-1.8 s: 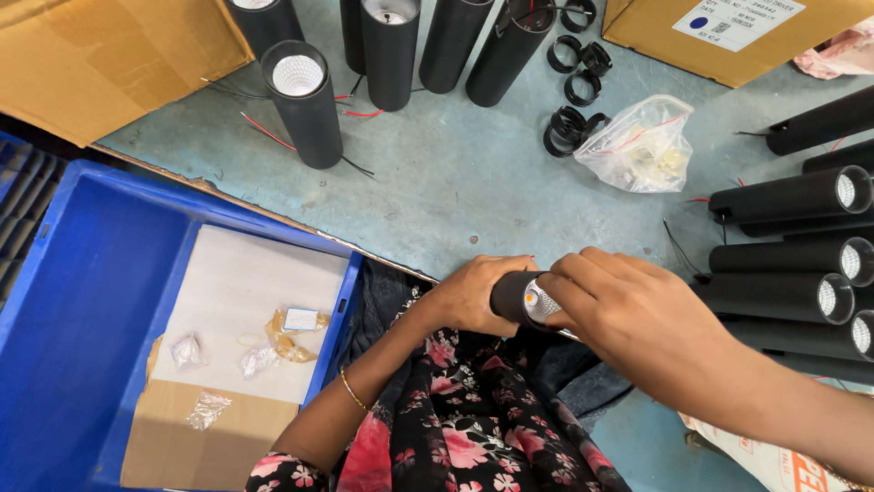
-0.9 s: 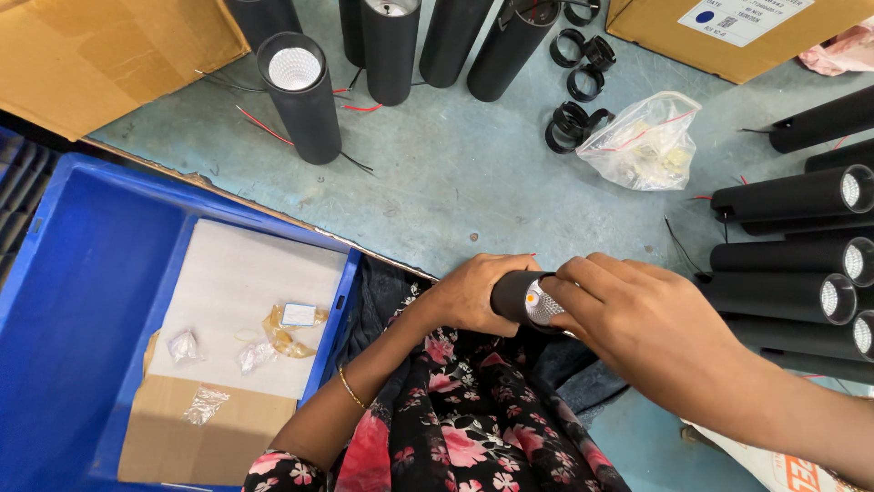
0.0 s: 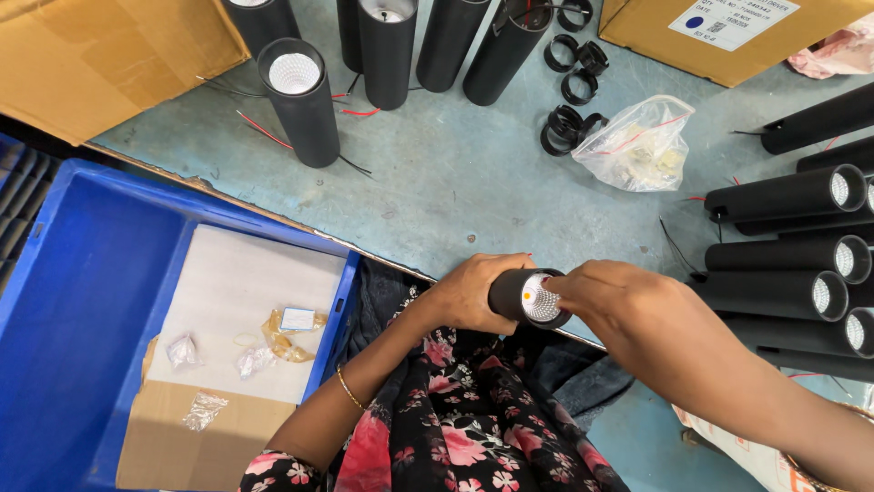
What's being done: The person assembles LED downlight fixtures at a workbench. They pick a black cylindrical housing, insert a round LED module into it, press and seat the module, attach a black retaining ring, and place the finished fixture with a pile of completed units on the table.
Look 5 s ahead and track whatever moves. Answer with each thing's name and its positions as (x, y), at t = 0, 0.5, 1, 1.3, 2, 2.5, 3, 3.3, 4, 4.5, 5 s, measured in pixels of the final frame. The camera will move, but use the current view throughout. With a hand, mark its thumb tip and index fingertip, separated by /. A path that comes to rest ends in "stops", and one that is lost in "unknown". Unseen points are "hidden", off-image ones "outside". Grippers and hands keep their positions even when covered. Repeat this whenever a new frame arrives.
black cylindrical housing: (516, 295) (517, 299) (518, 280) (510, 277) (476, 271) (437, 254) (431, 254) (433, 256) (410, 246) (451, 259) (460, 262)
silver faceted reflector: (542, 297) (538, 302) (536, 279) (526, 277) (482, 263) (434, 245) (427, 244) (428, 245) (402, 232) (449, 248) (461, 255)
black retaining ring: (564, 123) (564, 123) (564, 123) (575, 113) (599, 262) (582, 256) (574, 255) (566, 251) (589, 260) stops
left hand: (514, 329)/(532, 284) (513, 329)/(529, 287) (521, 307)/(525, 261) (517, 305)/(520, 256) (497, 295)/(496, 255) (457, 280)/(461, 245) (452, 282)/(455, 245) (451, 280)/(454, 245) (437, 268)/(438, 232) (471, 283)/(476, 252) (479, 289)/(484, 266)
right hand: (569, 314)/(548, 286) (633, 198)/(633, 180) (588, 141)/(608, 99) (555, 140)/(563, 120) (577, 243)/(576, 234) (565, 241)/(563, 228) (566, 240)/(563, 230) (563, 242)/(560, 232) (577, 268)/(605, 233) outside outside/(859, 269)

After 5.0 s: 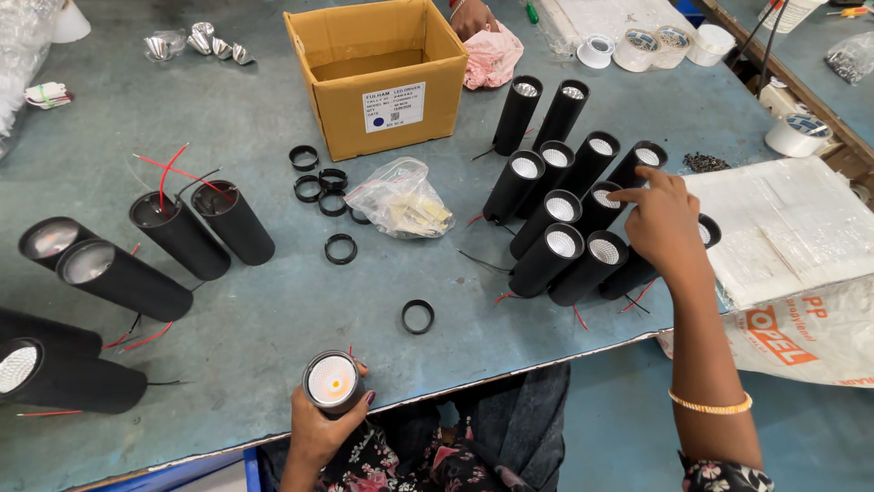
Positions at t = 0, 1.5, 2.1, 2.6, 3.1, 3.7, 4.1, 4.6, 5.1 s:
black cylindrical housing: (335, 387) (312, 375) hidden hidden hidden (413, 391) (425, 397) (430, 392) (430, 388)
silver faceted reflector: (332, 380) hidden hidden hidden hidden (420, 386) (437, 392) (445, 386) (449, 380)
black retaining ring: (417, 316) (417, 316) (417, 316) (435, 310) (452, 315) (477, 319) (446, 340) (425, 355) (395, 380)
left hand: (367, 398)/(359, 375) (356, 352)/(338, 323) (349, 352)/(331, 323) unknown
right hand: (644, 214)/(609, 193) (587, 309)/(574, 289) (417, 346)/(407, 311) (428, 334)/(430, 324) (433, 332)/(445, 315) (482, 331)/(482, 306) (485, 378)/(476, 326) (463, 397)/(446, 330) (446, 423)/(425, 349)

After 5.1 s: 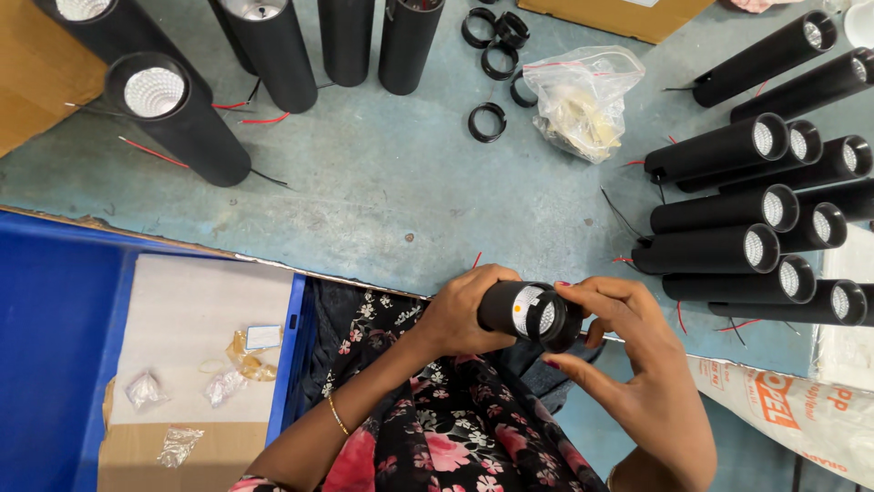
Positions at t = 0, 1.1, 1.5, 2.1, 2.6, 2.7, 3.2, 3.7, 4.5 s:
black cylindrical housing: (509, 309) (523, 307) (525, 308) (529, 307) (528, 312) (528, 312) (544, 307) (544, 312) (534, 302)
silver faceted reflector: (533, 312) (548, 309) (552, 309) (555, 308) (555, 316) (554, 316) (542, 299) (542, 308) (539, 301)
black retaining ring: (557, 318) (553, 310) (556, 309) (555, 308) (554, 312) (553, 312) (555, 303) (548, 311) (544, 303)
left hand: (515, 334)/(515, 285) (519, 334)/(520, 281) (521, 334)/(521, 281) (524, 332)/(523, 282) (523, 335)/(524, 283) (524, 335)/(527, 280) (556, 322)/(546, 276) (548, 320)/(545, 293) (534, 293)/(547, 269)
right hand: (547, 364)/(562, 288) (552, 357)/(542, 287) (556, 356)/(549, 286) (559, 356)/(554, 282) (552, 349)/(549, 291) (553, 348)/(548, 290) (553, 347)/(543, 283) (565, 306)/(554, 273) (565, 288)/(561, 264)

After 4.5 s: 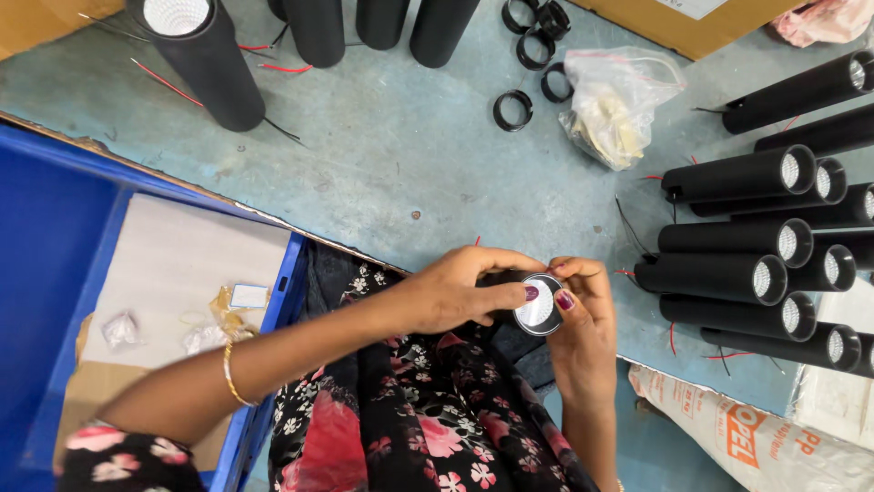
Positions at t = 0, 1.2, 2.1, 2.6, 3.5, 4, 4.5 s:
black cylindrical housing: (529, 303) (559, 226) (557, 239) (551, 236) (754, 315) outside (801, 285)
silver faceted reflector: (534, 303) (556, 221) (554, 233) (548, 230) (770, 348) outside (836, 282)
black retaining ring: (538, 306) (578, 229) (577, 243) (573, 243) outside outside (861, 292)
left hand: (531, 294)/(547, 272) (552, 214)/(559, 183) (552, 220)/(552, 198) (549, 231)/(554, 197) (632, 376)/(645, 324) unknown
right hand: (563, 294)/(563, 269) (589, 225)/(576, 233) (583, 239)/(576, 213) (583, 239)/(574, 222) (731, 335)/(803, 327) outside (807, 276)/(856, 278)

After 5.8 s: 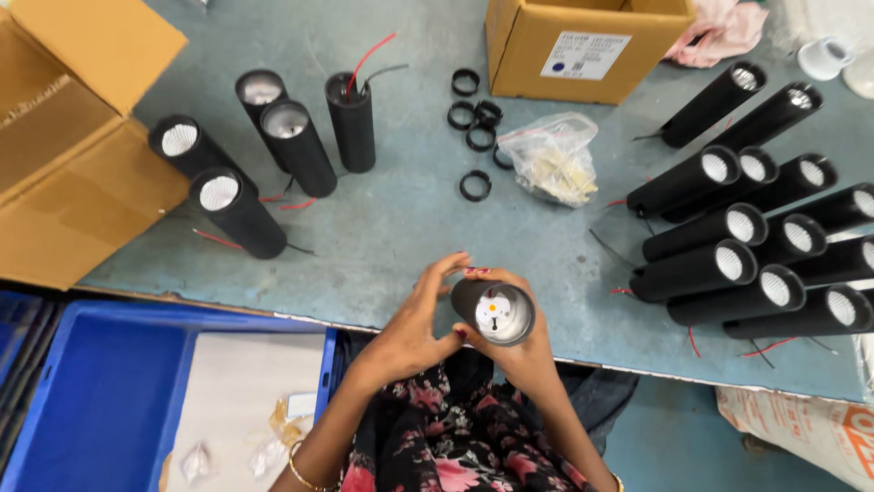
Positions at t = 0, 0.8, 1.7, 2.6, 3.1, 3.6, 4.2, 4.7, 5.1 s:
black cylindrical housing: (492, 309) (466, 280) (466, 277) (459, 268) (463, 269) (475, 303) (481, 292) (485, 289) (473, 310)
silver faceted reflector: hidden hidden hidden hidden (571, 62) (547, 268) (648, 30) (607, 33) (492, 306)
small labelled cardboard box: (580, 45) (580, 45) (605, 32) (604, 77) (604, 77) (604, 77) (603, 61) (543, 76) (543, 76)
left hand: (464, 328)/(455, 258) (482, 302)/(457, 257) (485, 298)/(467, 258) (478, 294)/(461, 254) (482, 295)/(466, 261) (482, 326)/(477, 279) (487, 321)/(480, 275) (488, 321)/(480, 273) (480, 338)/(487, 289)
right hand: (456, 330)/(481, 275) (514, 189)/(509, 167) (605, 85)/(603, 77) (519, 69)/(519, 44) (543, 78)/(552, 66) (544, 306)/(540, 253) (631, 21)/(632, 11) (598, 33)/(590, 6) (494, 338)/(483, 280)

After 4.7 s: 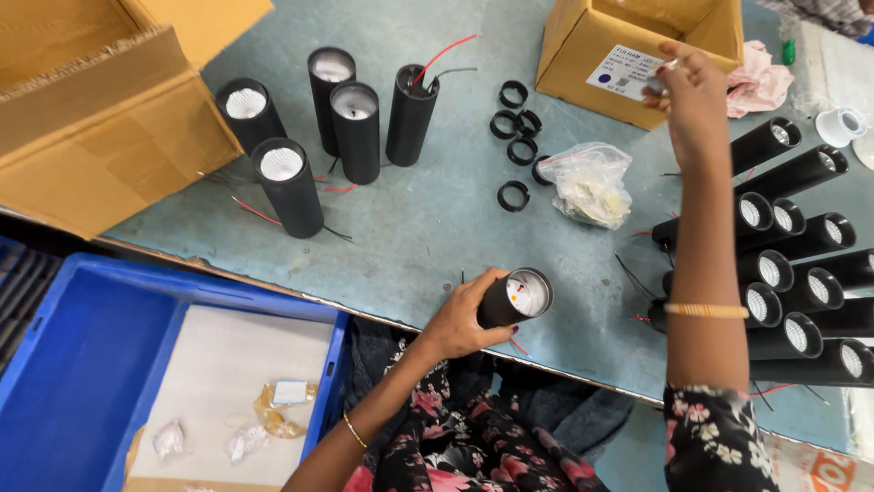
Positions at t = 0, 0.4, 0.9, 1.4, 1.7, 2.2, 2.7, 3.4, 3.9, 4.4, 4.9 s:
black cylindrical housing: (512, 299) (499, 318) (502, 327) (503, 327) (503, 326) (501, 324) (501, 323) (500, 322) (503, 322) stops
silver faceted reflector: (665, 71) (540, 316) (526, 321) (522, 319) (522, 320) (524, 315) stops
left hand: (515, 330)/(512, 282) (505, 347)/(517, 299) (500, 357)/(514, 309) (499, 357)/(518, 309) (500, 356)/(518, 310) (504, 356)/(520, 308) (504, 356)/(519, 306) (505, 356)/(518, 307) (504, 355)/(519, 304) (501, 350)/(513, 302) (502, 349)/(511, 298)
right hand: (658, 70)/(653, 43) (541, 348)/(532, 290) (529, 366)/(511, 305) (554, 343)/(544, 327) (548, 342)/(533, 321) (545, 337)/(523, 302) (536, 335)/(529, 303) (537, 334)/(521, 301) (546, 330)/(527, 304) (542, 210)/(537, 187) (527, 228)/(518, 192)

